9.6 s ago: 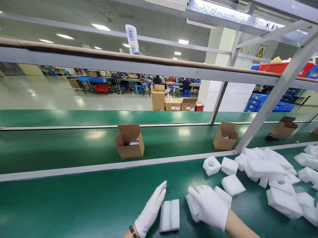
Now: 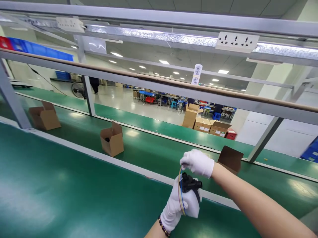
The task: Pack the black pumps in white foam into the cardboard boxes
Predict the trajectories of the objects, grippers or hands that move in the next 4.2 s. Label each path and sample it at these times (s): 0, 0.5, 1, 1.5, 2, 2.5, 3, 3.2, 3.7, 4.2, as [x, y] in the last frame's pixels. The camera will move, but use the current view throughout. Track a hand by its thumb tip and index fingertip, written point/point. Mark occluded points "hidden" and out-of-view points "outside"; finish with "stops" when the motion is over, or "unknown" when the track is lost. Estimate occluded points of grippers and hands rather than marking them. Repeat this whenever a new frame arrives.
white foam sleeve: [191, 200] [187, 193] [218, 187] [214, 164] [202, 163] hidden hidden hidden hidden hidden
black pump: [189, 184] [187, 182] [224, 174] [217, 160] [199, 160] [186, 161] [180, 160] [177, 160] [169, 158] hidden
open cardboard box: [230, 161] [230, 161] [212, 159] [212, 166] [203, 161] [189, 156] [178, 154] [176, 154] [176, 162] [176, 162]
left hand: [187, 203]/[185, 175] [182, 187]/[183, 174] [206, 169]/[202, 158] [202, 175]/[201, 176] [193, 169]/[193, 170] [183, 165]/[182, 167] [173, 163]/[173, 164] [170, 161]/[172, 159] outside/[190, 221] outside/[192, 227]
right hand: [185, 168]/[184, 171] [184, 202]/[186, 177] [216, 185]/[220, 169] [214, 169]/[214, 162] [204, 171]/[201, 158] [188, 167]/[190, 165] [181, 166]/[182, 164] [178, 159]/[179, 159] outside outside

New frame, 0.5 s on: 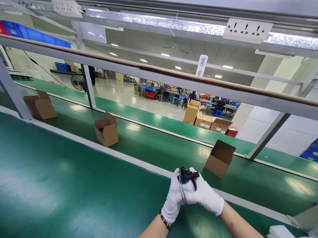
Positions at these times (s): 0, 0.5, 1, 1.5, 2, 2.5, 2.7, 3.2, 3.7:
white foam sleeve: [188, 187] [218, 182] [215, 160] [203, 159] hidden hidden hidden hidden hidden
black pump: [187, 177] [225, 170] [218, 156] [200, 156] [187, 156] [181, 155] [177, 155] [170, 153] hidden
open cardboard box: [219, 159] [214, 155] [212, 162] [203, 157] [191, 152] [179, 150] [178, 149] [178, 156] [178, 156]
left hand: [182, 181]/[183, 168] [207, 165]/[203, 154] [202, 170]/[201, 171] [193, 164]/[193, 165] [183, 160]/[183, 162] [173, 158]/[173, 159] [171, 156]/[172, 154] outside/[189, 214] outside/[191, 220]
right hand: [184, 196]/[187, 172] [217, 181]/[221, 165] [215, 165]/[215, 158] [205, 166]/[201, 154] [189, 162]/[190, 161] [181, 161]/[182, 159] [179, 154]/[180, 154] outside outside

